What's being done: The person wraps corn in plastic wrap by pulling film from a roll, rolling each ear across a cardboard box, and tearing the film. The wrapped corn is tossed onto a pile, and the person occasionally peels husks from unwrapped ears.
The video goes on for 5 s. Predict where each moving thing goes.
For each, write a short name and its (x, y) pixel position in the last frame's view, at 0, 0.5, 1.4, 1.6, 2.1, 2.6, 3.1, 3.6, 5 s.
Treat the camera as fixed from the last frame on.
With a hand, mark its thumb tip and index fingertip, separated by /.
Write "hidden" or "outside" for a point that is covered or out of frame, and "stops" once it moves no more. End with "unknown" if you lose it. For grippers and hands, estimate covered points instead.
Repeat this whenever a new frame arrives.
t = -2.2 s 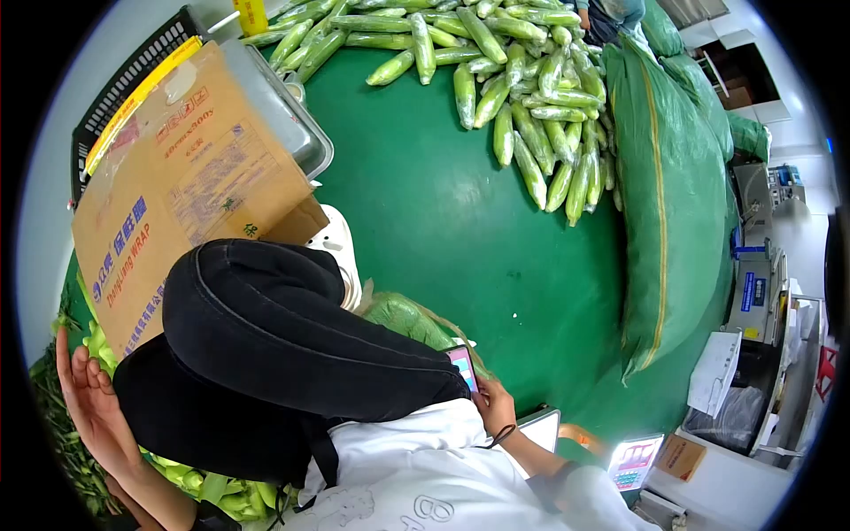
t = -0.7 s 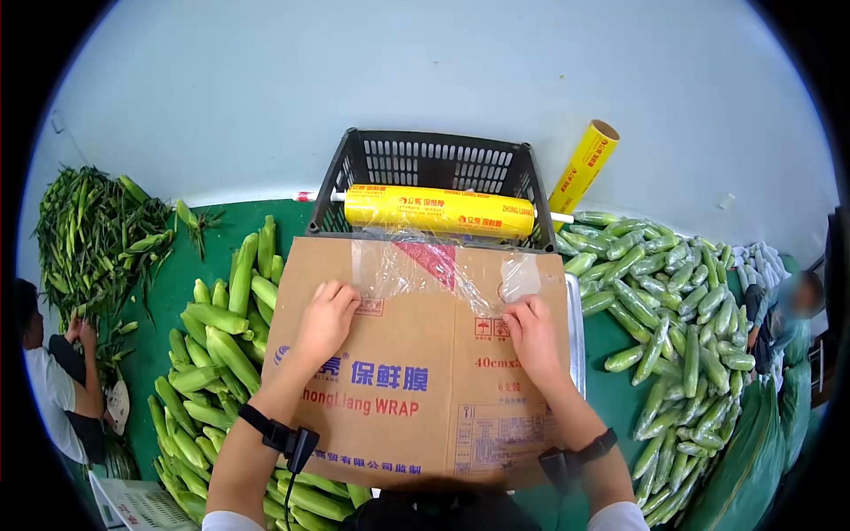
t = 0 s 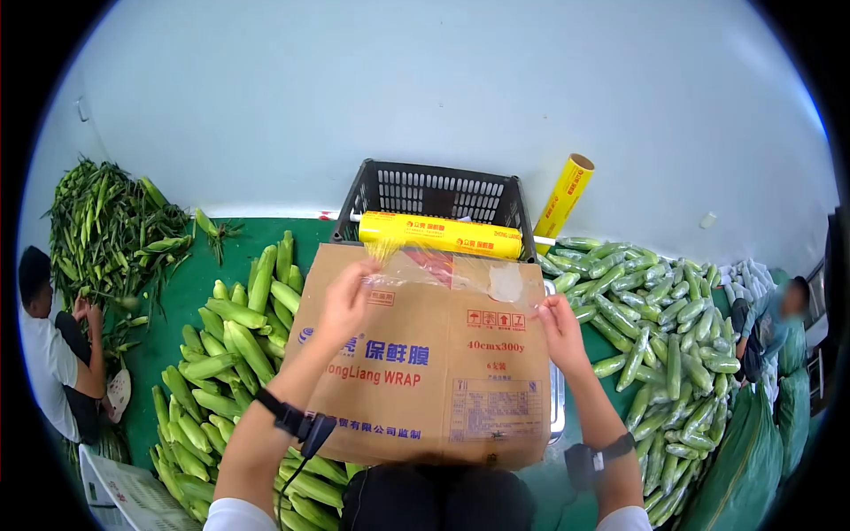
clear plastic film sheet: (449, 276) (422, 351) (416, 359) (409, 363) (417, 364) (429, 363) (431, 325) (425, 312) (416, 263)
green ear of corn: hidden hidden hidden hidden hidden (376, 379) (432, 373) (450, 379) (438, 346)
left hand: (370, 280)/(376, 273) (326, 418)/(325, 413) (320, 423)/(320, 418) (315, 451)/(317, 445) (271, 421)/(243, 417) (343, 420)/(341, 373) (413, 402)/(409, 364) (430, 389)/(430, 367) (418, 297)/(423, 263)
right hand: (542, 309)/(541, 309) (525, 424)/(526, 422) (521, 424)/(520, 424) (528, 434)/(527, 433) (516, 433)/(518, 434) (511, 441)/(511, 437) (458, 378)/(469, 358) (464, 364)/(475, 362) (454, 350)/(440, 396)

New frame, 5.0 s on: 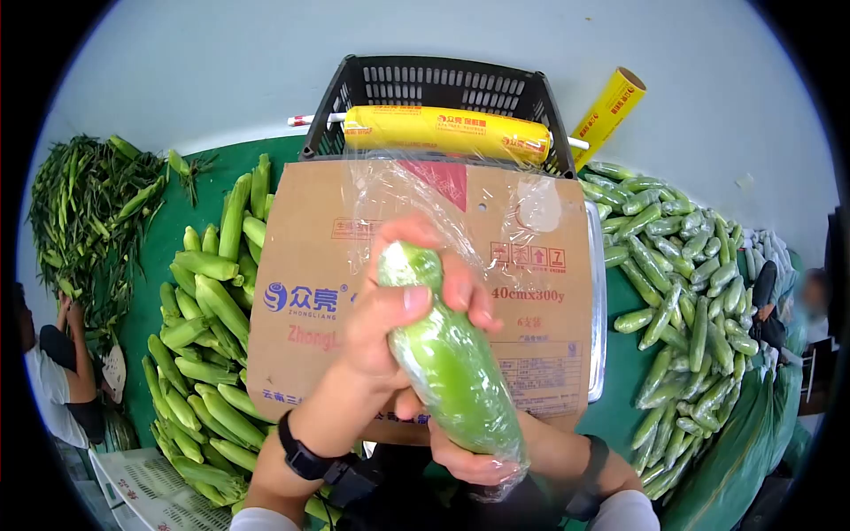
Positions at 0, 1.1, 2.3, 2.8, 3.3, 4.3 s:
clear plastic film sheet: (412, 199) (539, 230) (378, 336) (406, 306) (418, 304) (440, 277)
green ear of corn: (449, 365) (643, 395) hidden hidden hidden hidden
green ear of corn: hidden hidden (170, 386) (186, 341) (445, 411) (459, 398)
left hand: (411, 283)/(423, 208) (534, 431)/(563, 365) (285, 440)/(283, 434) (182, 345)/(191, 339) (448, 404)/(475, 364) (435, 418)/(422, 372)
right hand: (474, 347)/(450, 439) (671, 390)/(649, 358) (560, 414)/(562, 415) (544, 410)/(546, 408) (549, 428)/(552, 424) (469, 355)/(483, 352)

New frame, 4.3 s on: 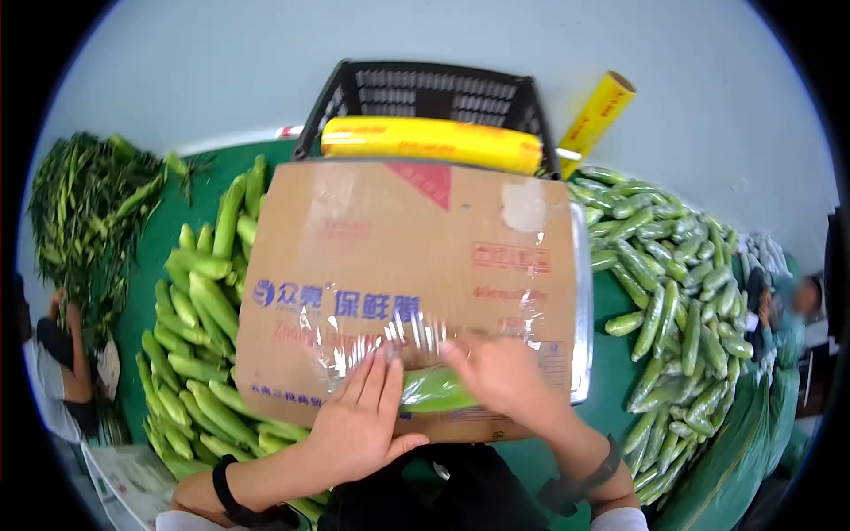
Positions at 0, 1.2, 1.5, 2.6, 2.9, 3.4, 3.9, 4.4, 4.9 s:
clear plastic film sheet: (418, 272) (405, 235) (434, 240) (428, 233) (428, 233) (428, 233) (428, 233) (426, 237) (414, 325)
green ear of corn: (432, 389) (391, 365) (463, 444) (468, 366) (530, 333) (667, 349) (618, 392) (521, 452) (521, 452)
left hand: (414, 412)/(402, 366) (376, 276)/(398, 214) (382, 267)/(398, 204) (363, 336)/(395, 367) (499, 419)/(485, 310) (365, 356)/(356, 292) (336, 302)/(337, 263) (344, 267)/(342, 257) (272, 413)/(270, 405)
right hand: (450, 352)/(464, 349) (420, 383)/(433, 344) (487, 476)/(501, 440) (588, 318)/(569, 268) (614, 299)/(617, 252) (675, 336)/(668, 339) (537, 328)/(538, 304) (555, 289)/(554, 289) (542, 407)/(542, 399)

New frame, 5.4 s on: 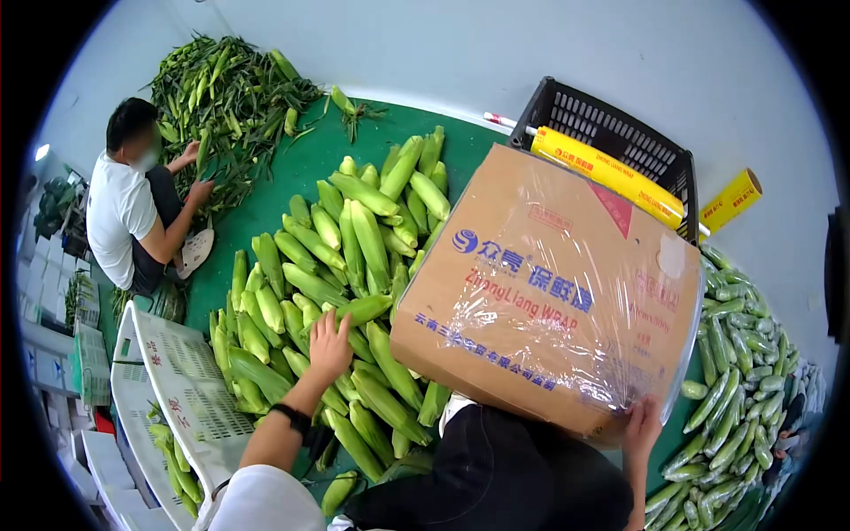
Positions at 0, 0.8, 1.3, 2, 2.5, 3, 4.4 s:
clear plastic film sheet: (558, 299) (560, 287) (592, 261) (574, 265) (577, 218) hidden (585, 219)
green ear of corn: (351, 315) (560, 352) (607, 317) (605, 341) (588, 305) hidden (787, 344)
left hand: (342, 340)/(346, 311) (526, 380)/(568, 340) (592, 351)/(617, 322) (583, 350)/(590, 303) (578, 250)/(595, 223) unknown
right hand: (640, 404)/(640, 403) (636, 405)/(639, 399) (622, 333)/(635, 316) (612, 338)/(622, 328) (595, 340)/(613, 306) unknown

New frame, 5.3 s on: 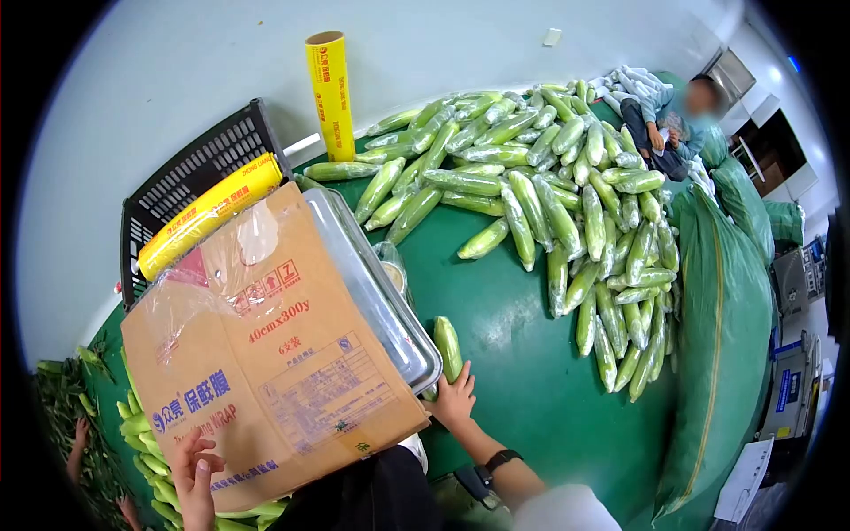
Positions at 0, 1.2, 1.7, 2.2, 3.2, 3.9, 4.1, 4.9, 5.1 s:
green ear of corn: (448, 349) (489, 218) stops
drink cup in a clear plastic bag: (392, 273) (392, 273) (422, 271) (495, 294) outside (501, 501) (576, 453) (389, 256) (391, 264)
left hand: (201, 457)/(193, 429) (179, 494)/(170, 475) (180, 491)/(173, 473) (177, 486)/(168, 467) (203, 490)/(191, 469) (201, 481)/(188, 460) (200, 477)/(187, 456) (200, 496)/(186, 480) (205, 496)/(190, 480)
right hand: (424, 404)/(439, 370) (386, 299)/(381, 260) (418, 289)/(439, 270) (492, 327)/(534, 310) outside outside/(493, 509) (551, 506)/(578, 450) (384, 284)/(401, 268) (391, 291)/(403, 274)

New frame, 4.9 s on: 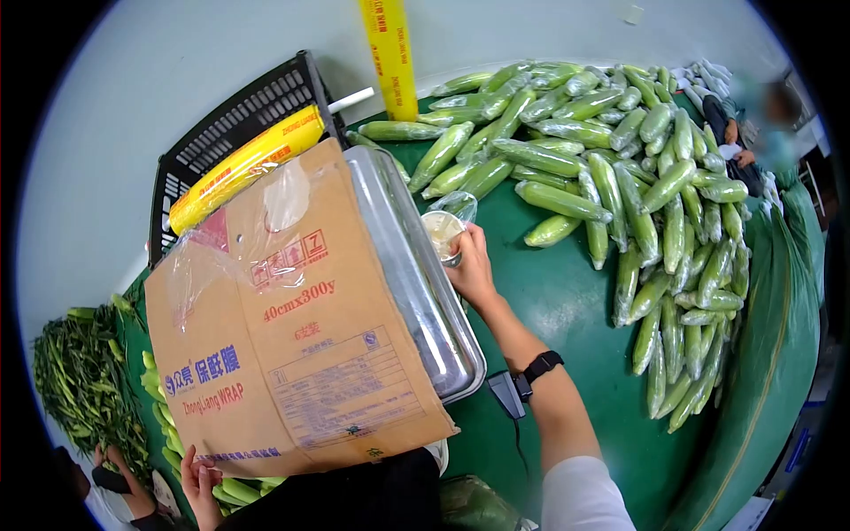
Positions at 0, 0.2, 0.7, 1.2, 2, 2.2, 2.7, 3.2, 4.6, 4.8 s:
yellow plastic wrap roll on a rod: (246, 167) (246, 167) (246, 167) (246, 167) (246, 167) (246, 167) (230, 183) stops
clear plastic film sheet: (210, 259) (210, 259) (210, 259) (210, 259) (210, 259) (212, 269) (176, 289) (259, 355) (200, 352) (211, 332)
green ear of corn: hidden hidden hidden hidden hidden hidden hidden (234, 490) (204, 442) (202, 429)
left hand: (200, 465)/(190, 446) (205, 465)/(193, 446) (200, 472)/(190, 453) (219, 502)/(205, 482) (191, 402)/(177, 382) (185, 343)/(174, 328) (106, 354)/(108, 355) (224, 486)/(213, 482) (254, 440)/(232, 405) (247, 466)/(223, 447)
right hand: (434, 264)/(456, 249) (441, 273)/(458, 256) (467, 276)/(473, 238) (558, 397)/(561, 391) (313, 354)/(292, 330) (293, 295)/(282, 276) (288, 233)/(290, 236) (393, 434)/(395, 434) (258, 431)/(261, 402) (254, 407)/(255, 373)

